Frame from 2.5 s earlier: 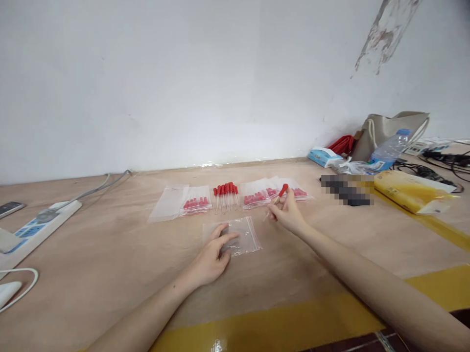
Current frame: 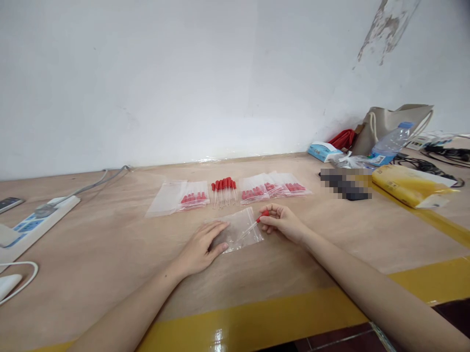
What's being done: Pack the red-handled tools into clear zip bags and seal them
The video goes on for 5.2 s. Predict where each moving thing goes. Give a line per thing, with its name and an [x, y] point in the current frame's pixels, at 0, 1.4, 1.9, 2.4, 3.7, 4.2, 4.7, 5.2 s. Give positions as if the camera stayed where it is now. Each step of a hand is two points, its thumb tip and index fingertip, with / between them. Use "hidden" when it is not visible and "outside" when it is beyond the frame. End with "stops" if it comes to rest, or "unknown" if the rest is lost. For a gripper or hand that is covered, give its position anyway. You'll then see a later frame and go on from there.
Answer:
red-handled dropper: [256, 222] [245, 235] [245, 238] [245, 238] [245, 238] [245, 238] [245, 238] hidden
red-handled dropper: hidden hidden [237, 192] [243, 188] [264, 214] [244, 229] [244, 233] hidden
left hand: [227, 243]/[231, 224] [219, 245]/[227, 235] [222, 243]/[228, 234] [222, 243]/[229, 234] [222, 241]/[227, 226] [223, 241]/[228, 226] [222, 241]/[230, 233] [223, 243]/[231, 234]
right hand: [260, 218]/[262, 214] [262, 231]/[265, 222] [236, 191]/[236, 187] [245, 188]/[245, 176] [274, 203]/[275, 202] [261, 224]/[252, 222] [253, 194]/[251, 192] [236, 182]/[237, 178]

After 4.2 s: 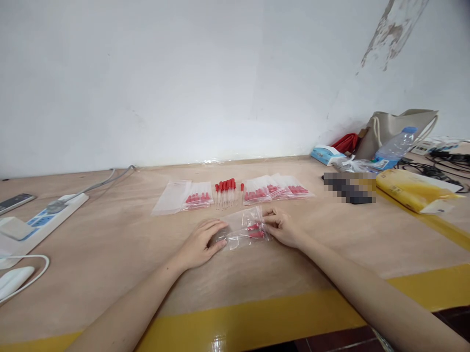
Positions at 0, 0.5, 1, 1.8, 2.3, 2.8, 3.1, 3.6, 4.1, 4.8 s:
red-handled dropper: [242, 193] [242, 193] [244, 188] [261, 217] [244, 228] hidden hidden hidden hidden hidden
red-handled dropper: hidden hidden hidden hidden [234, 190] [235, 191] [236, 190] [281, 203] [274, 209] [244, 224]
left hand: [226, 241]/[231, 226] [225, 241]/[233, 233] [226, 243]/[233, 234] [224, 241]/[230, 220] [226, 242]/[232, 225] [226, 243]/[235, 234] [226, 243]/[235, 234] [226, 241]/[235, 230] stops
right hand: [263, 225]/[254, 223] [256, 195]/[254, 194] [239, 183]/[240, 179] [268, 214]/[273, 210] [266, 217]/[261, 218] [231, 189]/[237, 183] [231, 186]/[234, 185] [282, 197]/[289, 186] [274, 204]/[283, 198] [258, 217]/[257, 219]

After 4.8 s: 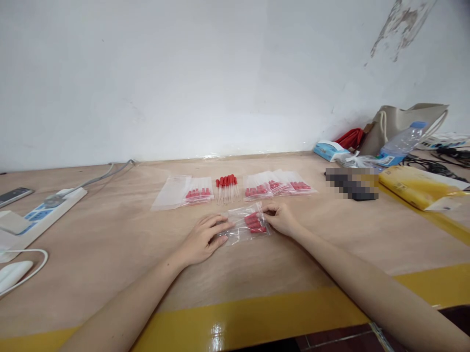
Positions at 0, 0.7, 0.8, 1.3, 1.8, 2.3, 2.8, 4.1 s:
clear zip bag: [244, 224] [242, 226] [241, 226] [243, 225] [244, 224] [245, 223] [244, 224] [259, 185]
red-handled dropper: hidden [238, 188] [237, 188] [268, 183] [276, 202] [259, 213] [246, 220] hidden
right hand: [259, 214]/[258, 216] [237, 188]/[237, 185] [237, 191]/[236, 186] [266, 185]/[269, 168] [274, 197]/[285, 190] [263, 213]/[262, 209] [259, 212]/[258, 214] [261, 185]/[270, 188]

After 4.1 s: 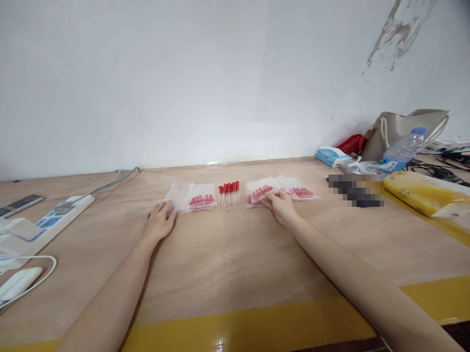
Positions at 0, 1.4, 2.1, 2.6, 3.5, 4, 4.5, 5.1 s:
clear zip bag: [177, 198] [245, 241] [248, 239] [249, 236] stops
red-handled dropper: [238, 193] [236, 193] [284, 212] [265, 226] [251, 239] stops
red-handled dropper: hidden hidden hidden hidden [243, 193] [246, 193] [244, 183] [275, 213]
left hand: [174, 210]/[171, 202] [234, 260]/[242, 243] [232, 253]/[240, 238] [237, 255]/[241, 232] [233, 250]/[241, 237] [234, 252]/[241, 238] [233, 252]/[242, 238] [234, 251]/[241, 232]
right hand: [264, 191]/[273, 194] [234, 191]/[234, 186] [284, 205]/[291, 196] [274, 225]/[275, 220] [270, 213]/[267, 215] [244, 190]/[244, 191] [241, 184]/[242, 177] [276, 210]/[286, 203]

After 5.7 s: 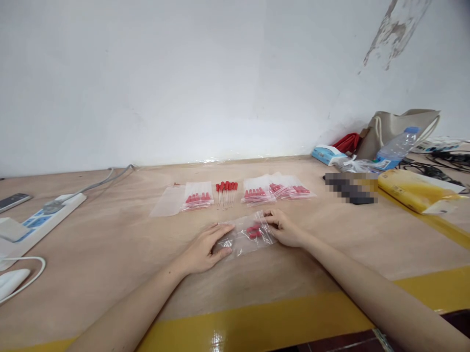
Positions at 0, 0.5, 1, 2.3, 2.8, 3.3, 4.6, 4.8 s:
red-handled dropper: [236, 192] [238, 190] hidden [257, 225] [247, 233] hidden hidden hidden
red-handled dropper: hidden hidden hidden [240, 192] [240, 192] [237, 191] [260, 221] [247, 229]
left hand: [231, 249]/[237, 227] [230, 249]/[229, 243] [231, 251]/[235, 239] [231, 250]/[237, 228] [230, 249]/[228, 241] [230, 252]/[239, 236] [231, 250]/[237, 229] [232, 249]/[238, 229]
right hand: [264, 223]/[256, 222] [238, 189]/[238, 186] unknown

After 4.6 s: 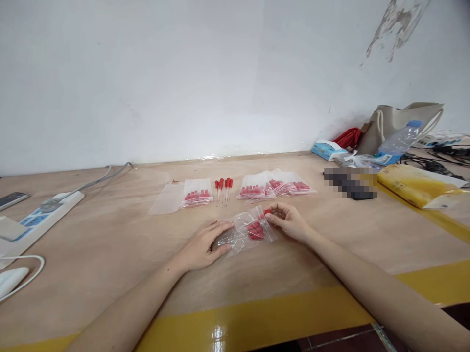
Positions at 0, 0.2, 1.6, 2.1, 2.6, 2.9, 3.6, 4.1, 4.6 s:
clear zip bag: [246, 229] [244, 229] [246, 234] [247, 231] [247, 230] [247, 230] [245, 229] [248, 229] [281, 183]
red-handled dropper: [259, 218] [247, 226] hidden hidden hidden hidden hidden hidden hidden
red-handled dropper: [229, 189] [229, 189] hidden [283, 197] [274, 207] [261, 214] [242, 222] [246, 219] hidden
left hand: [230, 247]/[237, 226] [232, 246]/[237, 226] [231, 249]/[238, 230] [230, 246]/[237, 229] [230, 246]/[235, 226] [230, 246]/[235, 224] [231, 246]/[238, 227] [227, 241]/[235, 224] [174, 204]/[170, 196]
right hand: [266, 216]/[266, 212] [258, 218]/[254, 217] unknown

